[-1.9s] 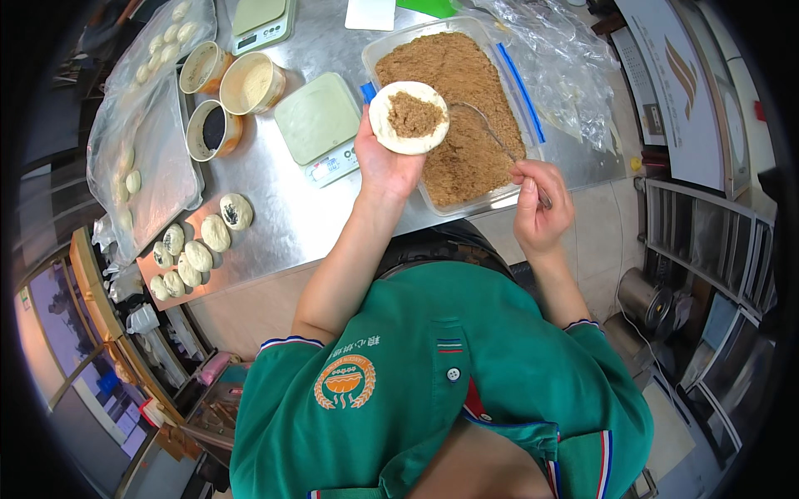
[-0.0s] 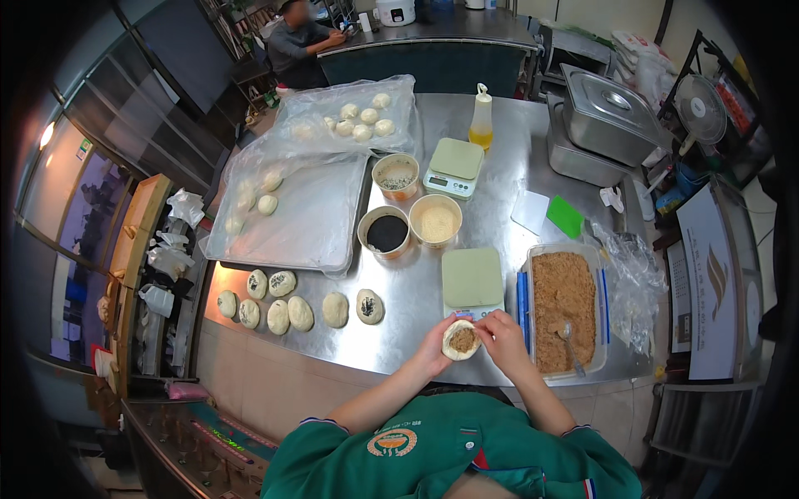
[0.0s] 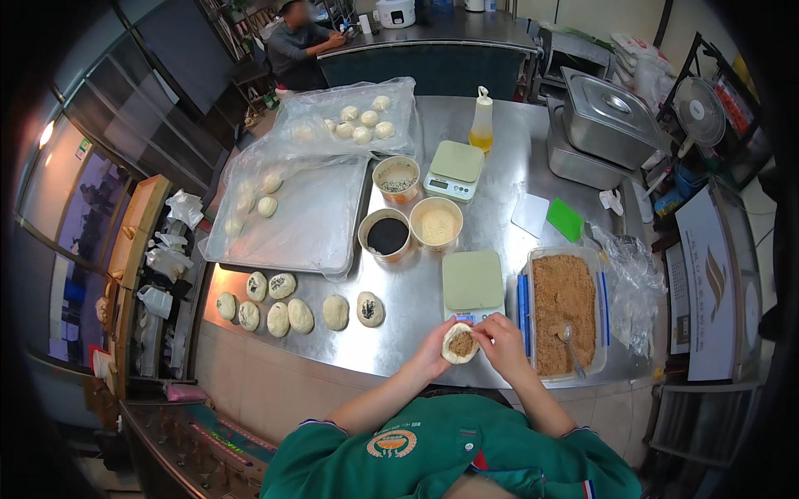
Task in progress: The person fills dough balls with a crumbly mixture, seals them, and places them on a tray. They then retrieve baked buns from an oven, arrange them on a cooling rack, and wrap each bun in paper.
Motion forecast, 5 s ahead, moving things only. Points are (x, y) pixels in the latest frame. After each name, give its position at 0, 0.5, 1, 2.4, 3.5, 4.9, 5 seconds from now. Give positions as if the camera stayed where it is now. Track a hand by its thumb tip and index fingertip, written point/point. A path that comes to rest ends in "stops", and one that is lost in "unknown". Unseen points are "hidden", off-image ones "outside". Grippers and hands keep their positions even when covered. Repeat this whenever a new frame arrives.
white dough bun: (459, 343) (446, 344) (445, 338) (448, 297) (446, 300) (428, 311) (430, 312)
left hand: (453, 318)/(472, 321) (448, 314)/(464, 322) (443, 302)/(460, 316) (423, 274)/(453, 283) (430, 264)/(461, 281) (401, 282)/(434, 290) (404, 283)/(435, 289)
right hand: (476, 334)/(479, 329) (453, 337)/(453, 331) (445, 335)/(444, 328) (460, 303)/(461, 296) (455, 304)/(454, 295) (438, 314)/(442, 306) (440, 314)/(444, 305)

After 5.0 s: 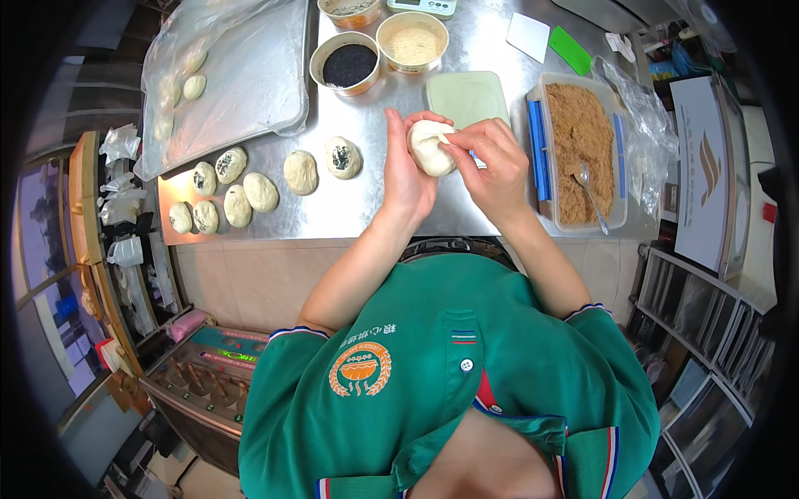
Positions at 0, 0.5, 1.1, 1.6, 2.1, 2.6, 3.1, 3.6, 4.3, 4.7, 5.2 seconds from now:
white dough bun: (432, 147) (431, 145) (449, 137) (359, 92) (423, 44) (402, 46) (404, 40) (363, 134) (373, 133) stops
white dough bun: (194, 87) (194, 87) (194, 87) (194, 87) (194, 87) (194, 87) (194, 87) (194, 87) (213, 71) (415, 162) (441, 180)
left hand: (388, 112)/(433, 116) (417, 117)/(434, 116) (391, 127)/(435, 101) (329, 56)/(368, 67) (432, 51)/(422, 35) (388, 15)/(409, 21) (372, 18)/(396, 18) (226, 101)/(230, 103) (216, 67)/(205, 71) (408, 190)/(425, 160) (447, 178)/(439, 141)
right hand: (446, 149)/(452, 136) (438, 167)/(442, 146) (436, 143)/(436, 92) (391, 186)/(387, 153) (410, 173)/(409, 165) (436, 49)/(448, 25) (409, 45)/(419, 21) (369, 134)/(358, 108) (447, 173)/(445, 130) (454, 148)/(460, 107) (445, 188)/(453, 144)

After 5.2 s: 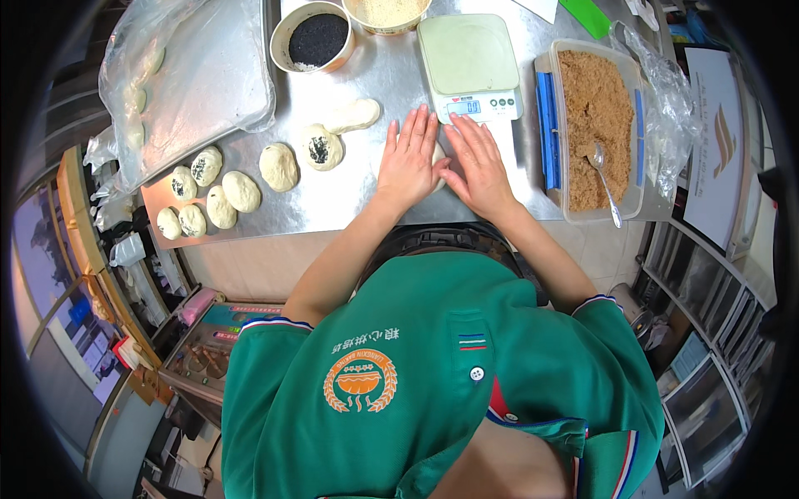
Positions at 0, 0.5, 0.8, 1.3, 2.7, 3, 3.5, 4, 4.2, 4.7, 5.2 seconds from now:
white dough bun: (436, 162) (408, 162) (404, 165) (434, 147) (546, 159) (575, 146) (590, 139) (563, 133) (554, 138) (569, 139) (557, 140)
metal spoon: (604, 180) (604, 180) (604, 180) (604, 180) (602, 166) (637, 171) (639, 171) (599, 172) (595, 166) (620, 181) (593, 164)
left hand: (443, 157)/(432, 116) (412, 179)/(396, 137) (389, 198)/(372, 171) (392, 148)/(400, 145) (515, 125)/(546, 118) (549, 117)/(577, 110) (565, 103)/(600, 103) (532, 98)/(573, 93) (522, 104)/(562, 95) (536, 107)/(575, 101) (527, 104)/(565, 100)
right hand: (440, 174)/(447, 125) (409, 212)/(412, 147) (423, 214)/(412, 160) (426, 169)/(432, 130) (615, 167)/(603, 161) (653, 188)/(641, 172) (643, 213)/(645, 195) (608, 173)/(600, 165) (613, 173)/(604, 167) (631, 215)/(636, 203) (608, 173)/(599, 165)

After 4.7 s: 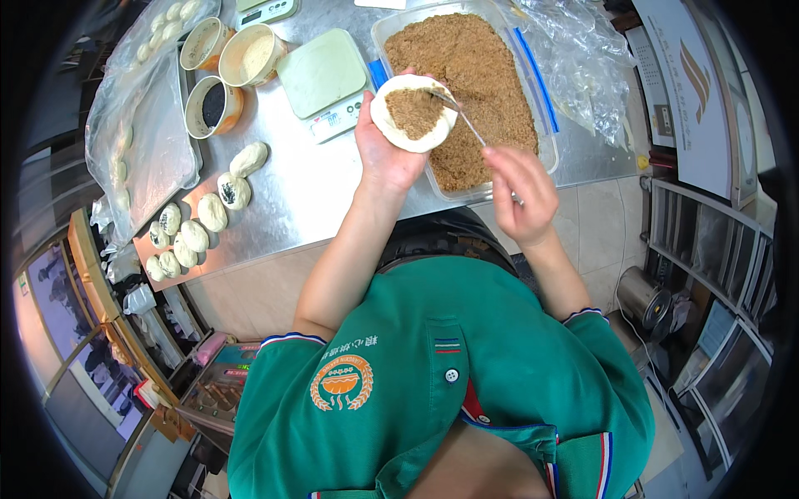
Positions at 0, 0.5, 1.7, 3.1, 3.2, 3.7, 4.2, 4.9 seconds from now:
white dough bun: (413, 112) (398, 118) (412, 130) (327, 178) (325, 179) (311, 188) (304, 184) (294, 159)
metal spoon: (473, 130) (477, 130) hidden (491, 140) stops
left hand: (367, 97)/(410, 71) (354, 98)/(397, 76) (367, 105)/(410, 81) (301, 150)/(335, 137) (302, 149)/(334, 138) (299, 147)/(327, 155) (298, 144)/(325, 153) (269, 133)/(314, 135)
right hand: (504, 165)/(497, 146) (494, 132)/(483, 128) (458, 132)/(461, 122) (339, 162)/(336, 155) (323, 163)/(320, 157) (305, 176)/(300, 169) (294, 182)/(288, 178) (297, 160)/(292, 153)

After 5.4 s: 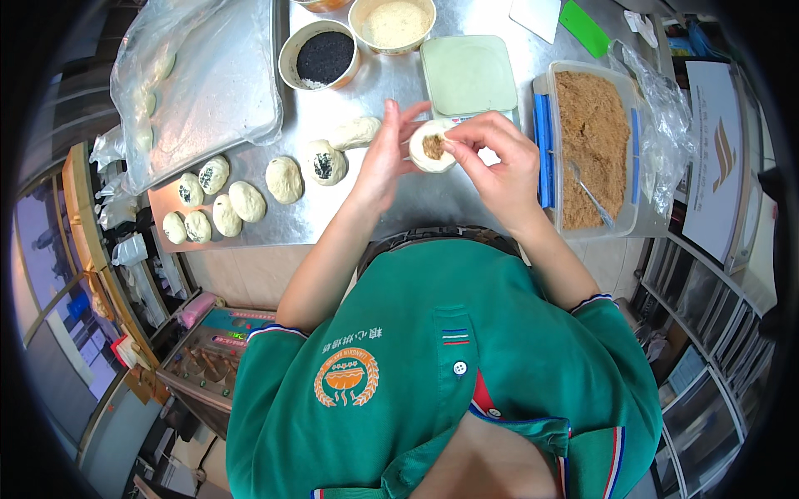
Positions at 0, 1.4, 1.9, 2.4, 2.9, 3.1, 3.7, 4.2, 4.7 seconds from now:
white dough bun: (433, 146) (421, 154) (406, 164) (409, 171) (430, 166) (420, 135) (366, 32) (389, 10) outside
left hand: (390, 97)/(440, 105) (385, 91)/(442, 118) (340, 125)/(405, 125) (348, 129)/(406, 135) (364, 106)/(423, 71) (351, 114)/(415, 76) (351, 9)/(367, 13) (399, 12)/outside outside
right hand: (450, 145)/(449, 134) (446, 171)/(429, 156) (425, 177)/(431, 160) (426, 192)/(436, 182) (415, 169)/(427, 108) (394, 172)/(414, 110) (412, 200)/(401, 184) (443, 138)/(439, 123) (404, 27)/outside

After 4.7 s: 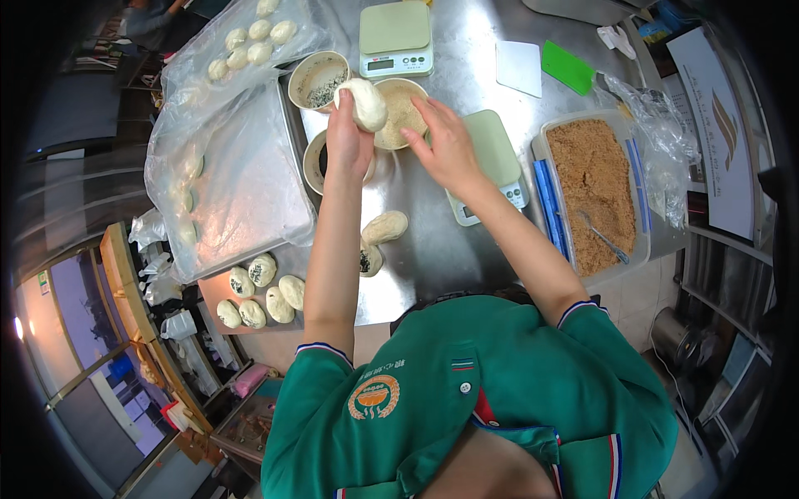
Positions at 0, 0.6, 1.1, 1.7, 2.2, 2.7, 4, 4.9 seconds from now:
white dough bun: (362, 104) (422, 263) stops
plastic tub of brown crumbly filling: (593, 196) (593, 196) (593, 196) (583, 191) (552, 161) (555, 150) (574, 242) (596, 216)
clear plastic lid with blue label: hidden hidden hidden hidden outside outside (652, 300) (625, 241)
left hand: (339, 91)/(357, 80) (420, 287)/(418, 258) (547, 228)/(535, 220) (547, 224)/(538, 226) (515, 178)/(505, 179) (528, 161)/(509, 164) (596, 246)/(557, 202) (554, 213)/(526, 189)
right hand: (405, 130)/(417, 96) (455, 262)/(447, 241) (661, 209)/(660, 200) (630, 238)/(626, 240) (611, 372)/(616, 371) (504, 473)/(496, 487) (645, 276)/(659, 266) (630, 195)/(627, 180)

